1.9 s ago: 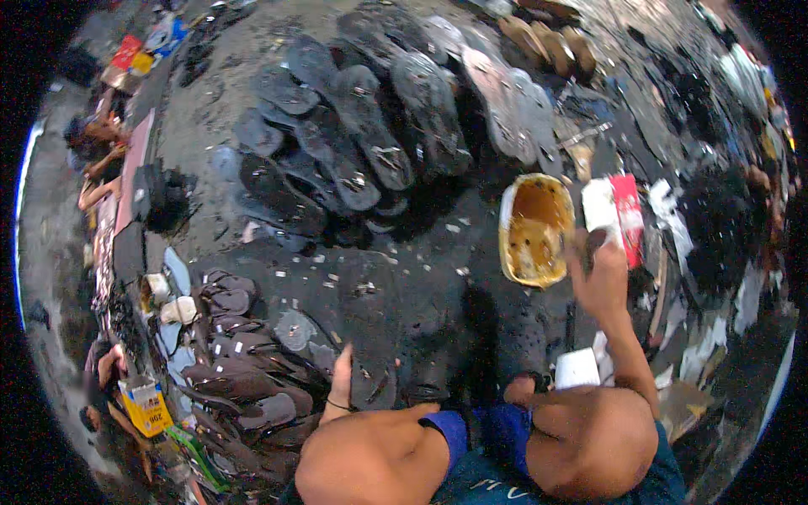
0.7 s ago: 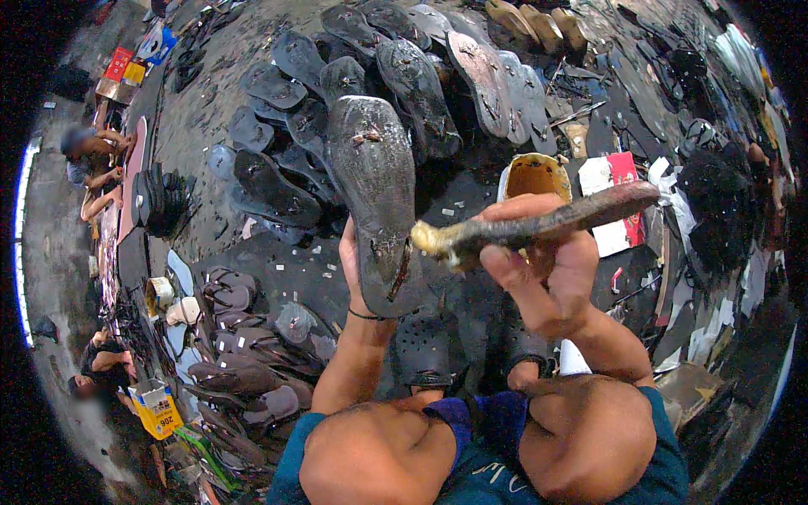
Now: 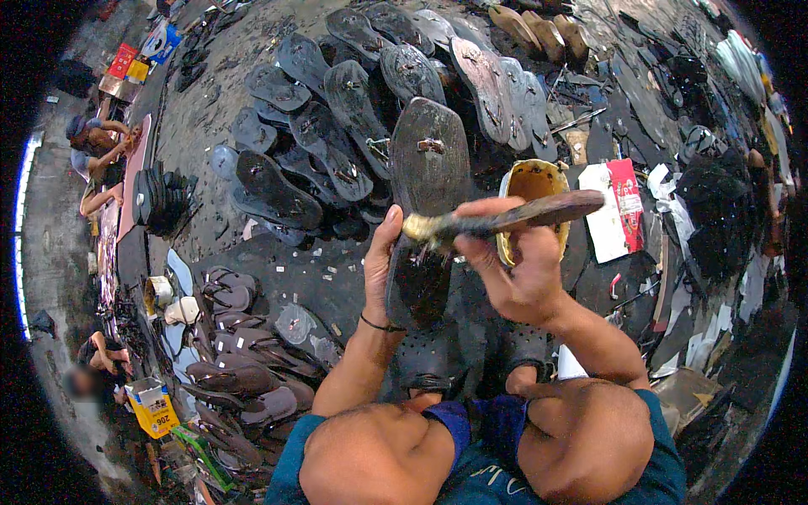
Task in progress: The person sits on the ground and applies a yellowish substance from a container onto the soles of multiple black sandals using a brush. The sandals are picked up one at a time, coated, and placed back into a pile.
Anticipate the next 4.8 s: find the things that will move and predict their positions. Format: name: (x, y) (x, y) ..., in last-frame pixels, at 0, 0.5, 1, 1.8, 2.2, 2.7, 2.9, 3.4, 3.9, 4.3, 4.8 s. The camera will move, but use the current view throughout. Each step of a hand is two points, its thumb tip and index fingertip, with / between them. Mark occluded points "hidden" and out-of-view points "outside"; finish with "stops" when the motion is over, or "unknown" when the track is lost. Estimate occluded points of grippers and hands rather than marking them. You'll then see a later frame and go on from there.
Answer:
wooden-handled glue brush: (505, 218) (424, 394) (468, 277) (443, 359) (494, 282) (520, 241) (573, 213) (590, 232) (534, 234) (473, 156) (493, 143)
black-soled sandal: (424, 208) (398, 211) (357, 204) (398, 201) (245, 169) (227, 166) stops
black-soled sandal: (307, 333) (307, 333) (307, 333) (307, 333) (307, 333) (307, 333) (307, 333) (375, 298) (422, 263) (431, 277) (408, 279)
left hand: (377, 204)/(425, 202) (356, 199)/(407, 190) (315, 195)/(353, 171) (348, 198)/(392, 185) (232, 189)/(238, 170) (244, 196)/(248, 188) (313, 318)/(272, 317) (388, 333)/(353, 307) (408, 254)/(420, 236) (382, 251)/(401, 230) (370, 253)/(410, 230)
right hand: (459, 241)/(461, 215) (434, 367)/(402, 357) (432, 300)/(425, 277) (444, 359)/(398, 347) (484, 301)/(476, 285) (512, 255)/(512, 241) (555, 223)/(557, 210) (573, 252)/(583, 245) (507, 252)/(506, 231) (458, 196)/(454, 178) (463, 170)/(463, 156)

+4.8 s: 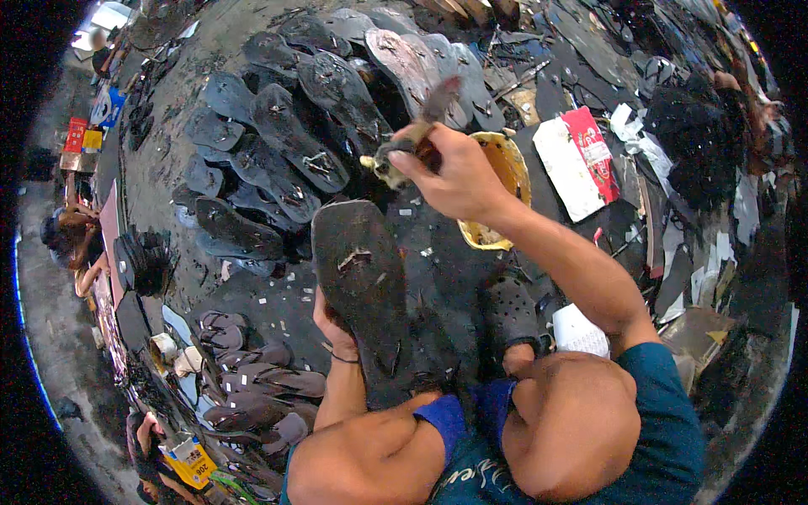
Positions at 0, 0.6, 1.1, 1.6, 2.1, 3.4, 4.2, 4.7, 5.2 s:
wooden-handled glue brush: (412, 134) (475, 193) (534, 244) (402, 336) (363, 241) (505, 209) (504, 209) (547, 165) (512, 210)
black-soled sandal: (364, 293) (341, 329) (339, 315) (305, 235) (356, 221) (231, 197) stops
black-soled sandal: hidden hidden hidden hidden hidden (231, 341) (215, 337) (365, 314) (356, 277)
black-soled sandal: hidden hidden hidden hidden hidden (231, 323) (219, 322) (387, 318) (383, 328)
left hand: (325, 274)/(359, 241) (307, 307)/(327, 284) (327, 310)/(353, 294) (292, 257)/(318, 235) (320, 248)/(342, 234) (212, 339)/(195, 342) (214, 335)/(197, 331) (369, 346)/(349, 331) (361, 283)/(362, 252)
right hand: (386, 171)/(384, 156) (457, 227)/(455, 216) (533, 259)/(530, 246) (393, 335)/(359, 323) (369, 295)/(336, 279) (489, 223)/(491, 214) (488, 226)/(490, 216) (517, 192)/(523, 182) (494, 239)/(487, 216)

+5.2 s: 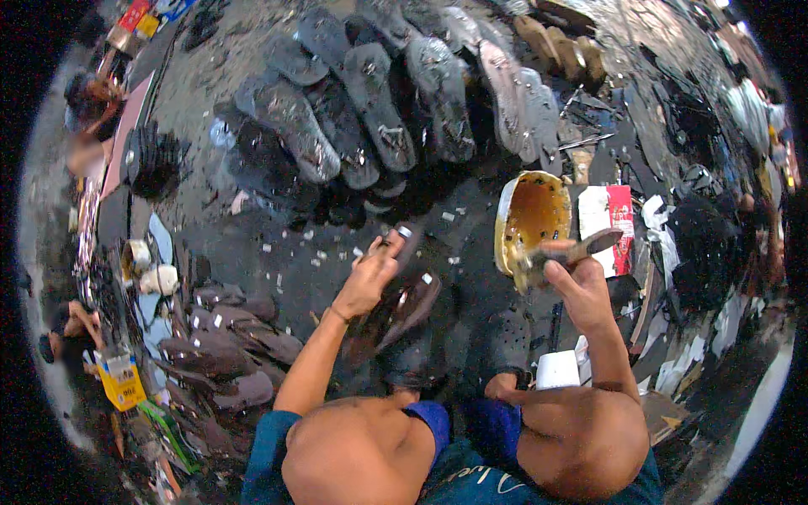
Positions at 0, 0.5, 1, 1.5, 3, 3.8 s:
wooden-handled glue brush: (571, 252) (444, 237) (514, 146) (436, 327) (436, 388) (489, 284)
black-soled sandal: (389, 256) (420, 282) (439, 271) (355, 253) (403, 198) (339, 21)
left hand: (396, 264)/(405, 235) (386, 239)/(422, 232) (388, 241)/(428, 228) (319, 230)/(337, 215) (364, 210)/(394, 202) (330, 46)/(343, 40)
right hand: (548, 270)/(546, 249) (454, 233)/(445, 210) (481, 194)/(483, 176) (443, 319)/(439, 299) (436, 306)/(410, 277) (477, 296)/(477, 278)

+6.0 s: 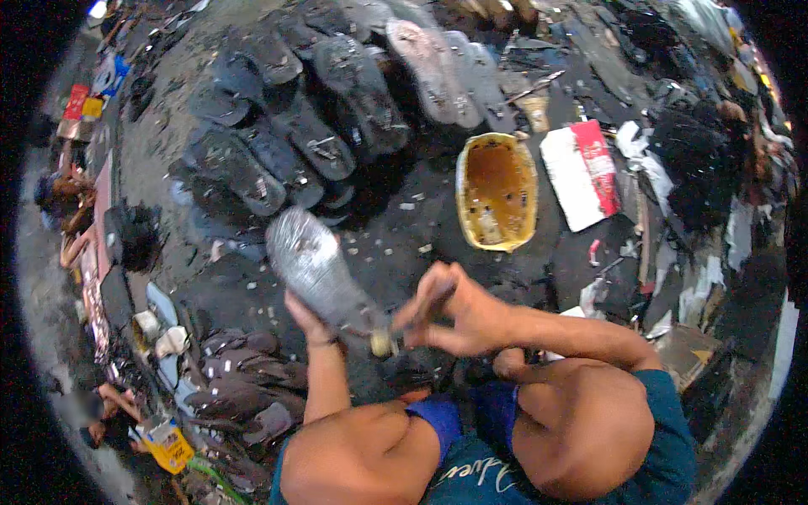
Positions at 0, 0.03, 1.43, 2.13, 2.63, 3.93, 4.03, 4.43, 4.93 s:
wooden-handled glue brush: (414, 316) (428, 274) (402, 391) (421, 292) (492, 204) (556, 254) (545, 230) (355, 223) (385, 322)
black-soled sandal: (322, 278) (318, 302) (322, 220) (236, 258) (182, 232) stops
black-soled sandal: hidden hidden hidden hidden hidden (360, 296) (362, 286) (360, 285) (333, 284)
left hand: (282, 282)/(304, 261) (282, 293)/(303, 273) (295, 234)/(322, 215) (219, 282)/(220, 261) (201, 266)/(208, 253) (393, 301)/(369, 277) (390, 284)/(364, 257) (309, 252)/(332, 230) (289, 263)/(320, 234)
right hand: (419, 302)/(406, 288) (426, 292)/(416, 276) (408, 391)/(370, 378) (413, 315)/(393, 302) (474, 217)/(475, 206) (558, 257)/(560, 241) (543, 258)/(539, 244) (353, 238)/(333, 225) (386, 331)/(363, 320)

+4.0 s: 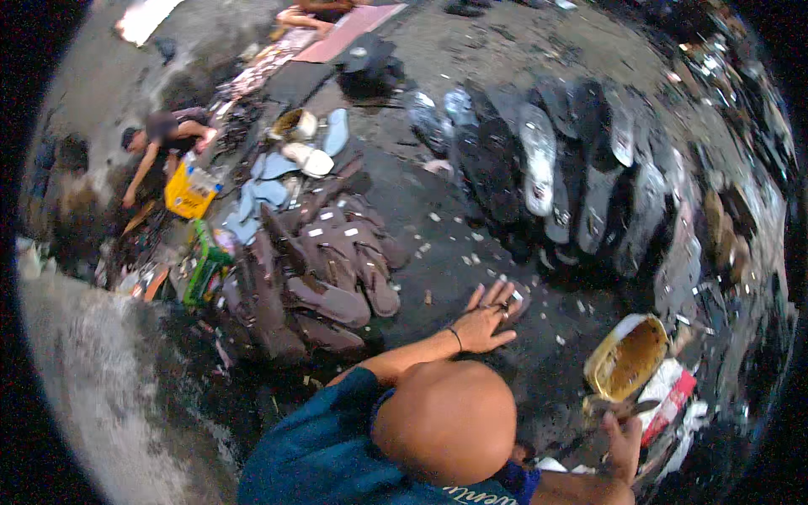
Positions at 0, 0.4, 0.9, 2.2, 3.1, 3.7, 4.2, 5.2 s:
wooden-handled glue brush: (622, 408) (597, 295) (553, 359) (623, 415) (527, 415) (528, 384) (595, 356) (627, 394)
black-soled sandal: (496, 313) (551, 319) (532, 301) (482, 292) (585, 270) (521, 225) (410, 175) (437, 161)
left hand: (512, 334)/(521, 301) (531, 266)/(557, 274) (504, 252)/(538, 262) (446, 292)/(458, 296) (545, 247)/(568, 268) (496, 214)/(521, 214) (399, 189)/(406, 189) (451, 347)/(469, 318)
right hand: (605, 421)/(609, 412) (585, 298)/(592, 283) (543, 364)/(553, 345) (609, 418)/(609, 415) (529, 388)/(533, 366) (521, 381)/(520, 370) (577, 361)/(578, 357) (614, 395)/(623, 395)

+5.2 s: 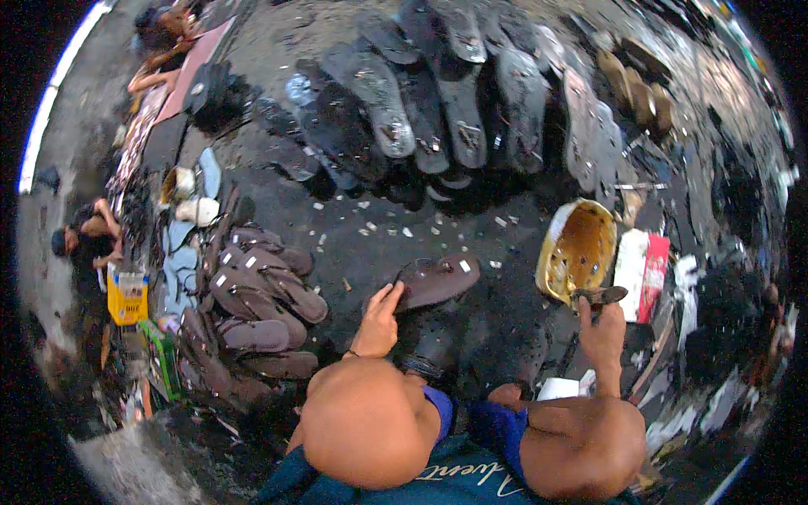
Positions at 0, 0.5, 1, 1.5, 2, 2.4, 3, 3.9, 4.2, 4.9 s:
wooden-handled glue brush: (598, 295) (610, 287) (523, 219) (488, 302) (476, 309) (647, 271) (522, 199) (492, 323) (521, 294) (626, 281)
black-soled sandal: (427, 283) (460, 287) (457, 261) (434, 243) (402, 238) (394, 280) (453, 221) (462, 196) (479, 122) (511, 110)
left hand: (394, 318)/(396, 284) (470, 325)/(502, 305) (439, 203)/(479, 200) (425, 209)/(474, 199) (381, 210)/(420, 195) (358, 279)/(374, 278) (435, 209)/(468, 215) (424, 188)/(454, 187) (467, 120)/(488, 123) (229, 335)/(207, 336)
right hand: (585, 302)/(595, 298) (600, 282)/(587, 270) (513, 235)/(511, 208) (478, 307)/(475, 287) (471, 324)/(466, 309) (614, 261)/(622, 257) (489, 241)/(491, 208) (476, 317)/(463, 278) (504, 304)/(505, 287) (608, 294)/(617, 291)

